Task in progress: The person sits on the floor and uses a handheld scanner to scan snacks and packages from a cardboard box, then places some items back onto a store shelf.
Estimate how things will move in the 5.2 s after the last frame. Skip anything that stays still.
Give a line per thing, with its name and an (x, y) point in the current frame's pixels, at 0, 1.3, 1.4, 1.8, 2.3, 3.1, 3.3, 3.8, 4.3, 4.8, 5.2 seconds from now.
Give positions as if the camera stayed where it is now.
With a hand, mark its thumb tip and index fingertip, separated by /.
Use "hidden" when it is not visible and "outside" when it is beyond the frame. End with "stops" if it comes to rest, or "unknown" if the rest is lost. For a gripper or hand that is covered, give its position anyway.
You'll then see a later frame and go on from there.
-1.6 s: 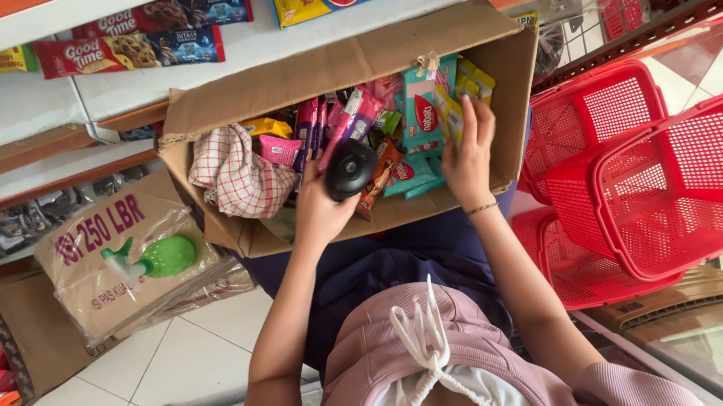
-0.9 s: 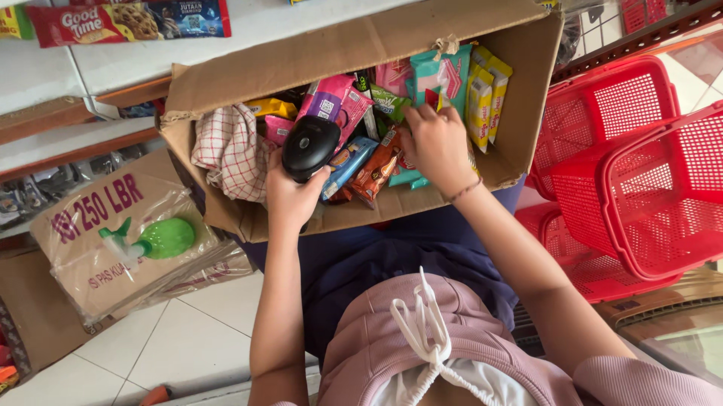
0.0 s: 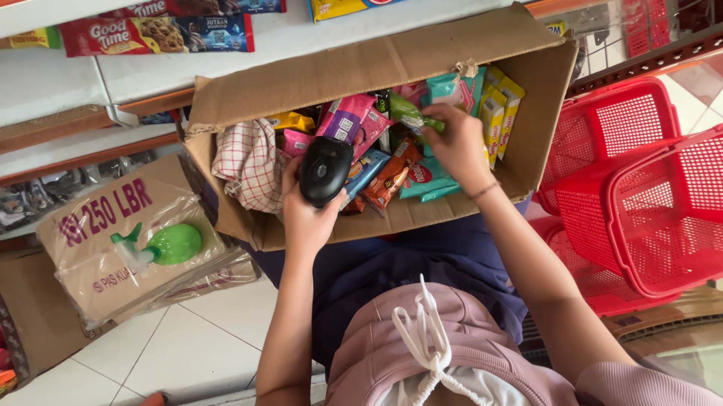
black handheld barcode scanner: (324, 171) (376, 211) (379, 215) (354, 197) (305, 171) (220, 203) (133, 186) outside outside (94, 147) (251, 213)
green matcha snack bar: (413, 116) (414, 154) (414, 152) (405, 153) (380, 192) (309, 132) (244, 108) outside outside outside hidden
red and white checkered cloth: (249, 165) (249, 165) (249, 165) (249, 165) (249, 165) (249, 165) (249, 165) (249, 165) (249, 165) (249, 165) (233, 165)
bunch of pink and purple snack packets: (352, 122) (328, 151) stops
left hand: (343, 193)/(331, 170) (390, 227)/(384, 214) (390, 233)/(382, 217) (381, 222)/(375, 207) (335, 197)/(321, 166) (265, 230)/(235, 179) (194, 204)/(156, 158) outside (41, 41)/outside (150, 149)/(112, 135) (277, 221)/(268, 212)
right hand: (425, 131)/(428, 113) (450, 177)/(445, 162) (452, 175)/(446, 162) (448, 183)/(445, 174) (420, 236)/(414, 204) (290, 155)/(298, 124) (280, 100)/(274, 71) outside outside (276, 32)/(267, 37) (288, 199)/(251, 143)

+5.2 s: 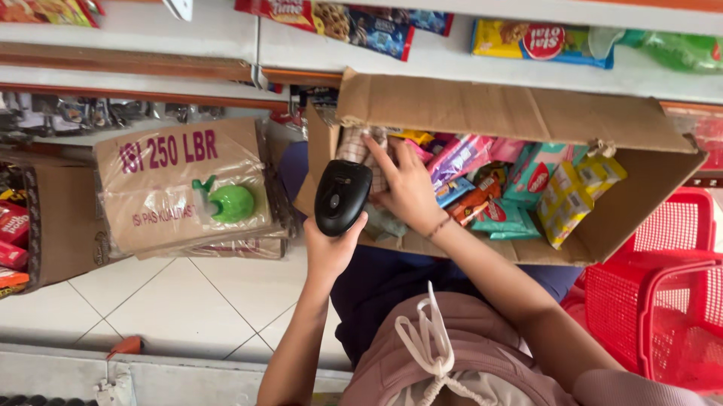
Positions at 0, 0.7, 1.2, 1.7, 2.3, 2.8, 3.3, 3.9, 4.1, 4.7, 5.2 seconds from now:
black handheld barcode scanner: (341, 197) (380, 207) (394, 220) (438, 246) (435, 253) (425, 263) (406, 242) (401, 229) (399, 230) (401, 233) (394, 184)
red and white checkered cloth: (364, 152) (529, 190) (589, 207) stops
olive green cloth: (384, 222) (357, 175) (390, 187) (512, 221) (519, 168) (556, 198) stops
light blue snack packet: (454, 192) (454, 192) (454, 192) (454, 192) (454, 192) (454, 192) (472, 231) (519, 272) stops
bunch of pink and purple snack packets: (458, 158) (458, 158) (458, 158) (458, 158) (458, 158) (458, 158) (458, 158) (455, 167) (479, 188) (510, 210) (513, 217)
left hand: (364, 213)/(356, 202) (391, 231)/(386, 214) (403, 245)/(389, 213) (439, 287)/(443, 248) (428, 276)/(430, 247) (411, 284)/(421, 255) (399, 268)/(404, 237) (398, 260)/(402, 234) (397, 262)/(401, 234) (399, 263)/(403, 232) (409, 206)/(401, 194)
right hand: (373, 196)/(371, 136) (541, 205)/(551, 185) (516, 226)/(525, 174) (519, 228)/(516, 196) (514, 188)/(506, 147) (443, 223)/(436, 190) (473, 247)/(445, 216) (452, 183)/(437, 166) (480, 197)/(463, 181) (509, 221)/(490, 208) (468, 189)/(457, 172)

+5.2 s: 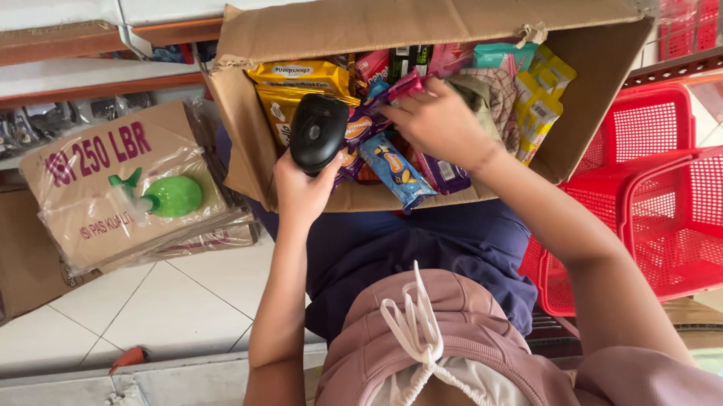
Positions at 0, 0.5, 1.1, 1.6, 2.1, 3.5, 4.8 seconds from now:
black handheld barcode scanner: (317, 132) (311, 141) (310, 139) (322, 138) (306, 134) (383, 152) (281, 147)
red and white checkered cloth: (500, 101) (500, 101) (500, 101) (500, 101) (500, 101) (500, 101) (456, 110)
olive green cloth: (474, 101) (474, 101) (474, 101) (474, 101) (474, 101) (474, 101) (336, 133)
light blue snack packet: (396, 171) (396, 171) (396, 171) (405, 182) (469, 110) (425, 169) hidden
bunch of pink and purple snack packets: (429, 135) (447, 154) (441, 110) stops
left hand: (339, 154)/(329, 142) (333, 162)/(322, 155) (333, 160)/(323, 153) (343, 162)/(333, 152) (332, 158)/(324, 152) (394, 174)/(384, 146) (306, 178)/(293, 138)
right hand: (405, 126)/(390, 109) (414, 139)/(403, 116) (422, 99)/(422, 56) (402, 192)/(376, 145) (464, 107)/(441, 58) (497, 119)/(540, 74) (433, 167)/(462, 115)

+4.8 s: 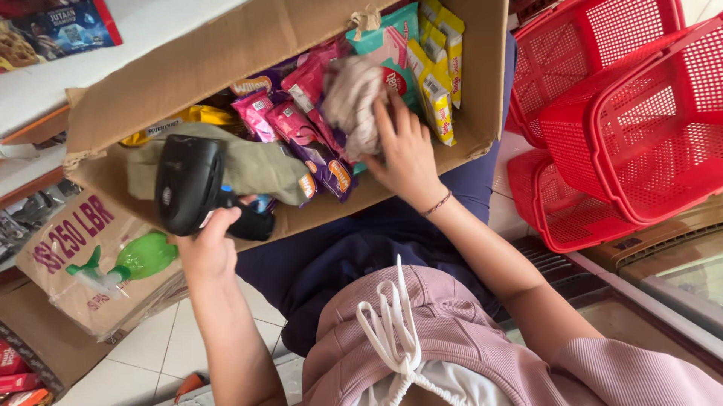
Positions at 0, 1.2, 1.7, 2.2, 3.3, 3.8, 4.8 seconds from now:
black handheld barcode scanner: (198, 188) (227, 159) (277, 177) (265, 137) (264, 138) (266, 140) (303, 167)
black and green Nextar packet: (279, 69) (279, 69) (279, 69) (279, 69) (279, 69) (287, 84) (376, 169)
red and white checkered cloth: (352, 104) (239, 129) stops
olive green cloth: (232, 167) (173, 158) stops
bunch of pink and purple snack packets: (316, 99) (322, 117) (319, 142) (315, 165) stops
left hand: (236, 210)/(209, 174) (256, 176)/(220, 155) (305, 206)/(285, 167) (292, 171)/(283, 155) (289, 168)/(283, 164) (290, 170)/(285, 165) (324, 206)/(313, 159)
right hand: (368, 158)/(377, 97) (334, 152)/(342, 113) (302, 203)/(283, 184) (339, 111)/(325, 61) (306, 102)/(315, 50) (314, 103)/(323, 78) (437, 176)/(425, 142)

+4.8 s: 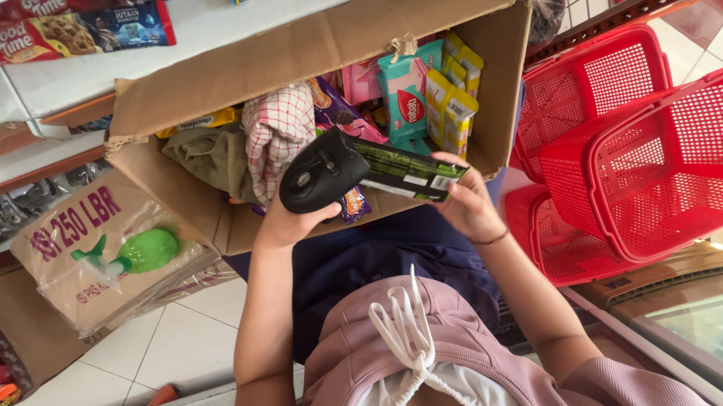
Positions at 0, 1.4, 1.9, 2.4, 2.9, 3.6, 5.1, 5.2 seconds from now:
black handheld barcode scanner: (322, 171) (459, 191) (401, 143) (436, 129) outside outside (398, 56) (384, 72)
black and green Nextar packet: (401, 169) (436, 117) (420, 137) (488, 96) outside outside hidden hidden
left hand: (339, 210)/(331, 165) (461, 221)/(453, 189) (404, 192)/(400, 156) (437, 177)/(434, 125) (559, 63)/outside outside (382, 106)/(356, 53) (368, 114)/(353, 76)
right hand: (448, 188)/(438, 156) (509, 141)/(478, 118) (458, 236)/(462, 213) (507, 155)/(522, 124) (719, 5)/outside outside (459, 70)/(465, 45) (424, 92)/(421, 67)

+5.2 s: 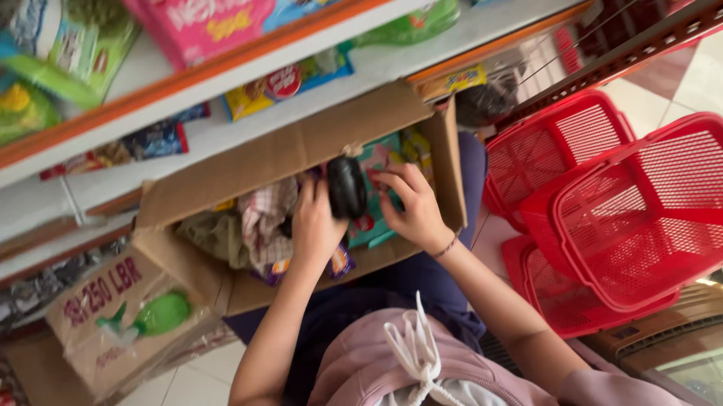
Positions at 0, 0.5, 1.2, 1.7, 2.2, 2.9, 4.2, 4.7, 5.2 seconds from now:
black handheld barcode scanner: (346, 188) (288, 225) stops
open cardboard box of snacks: (311, 203) (311, 203) (344, 186) (345, 195) (346, 219) (356, 259) (351, 286) (362, 280) (356, 268)
left hand: (345, 208)/(329, 181) (264, 240)/(255, 239) (184, 263)/(182, 281) (183, 269)/(181, 289) (172, 326)/(175, 351) (201, 381)/(202, 405) (223, 286)/(210, 301) (230, 288)/(214, 300) (224, 267)/(210, 289)
right hand: (385, 193)/(377, 177) (413, 191)/(417, 180) (433, 159)/(442, 165) (426, 152)/(431, 150) (414, 145)/(424, 147) (393, 175)/(404, 171) (427, 253)/(435, 253) (413, 327)/(459, 362) (345, 333)/(368, 331)

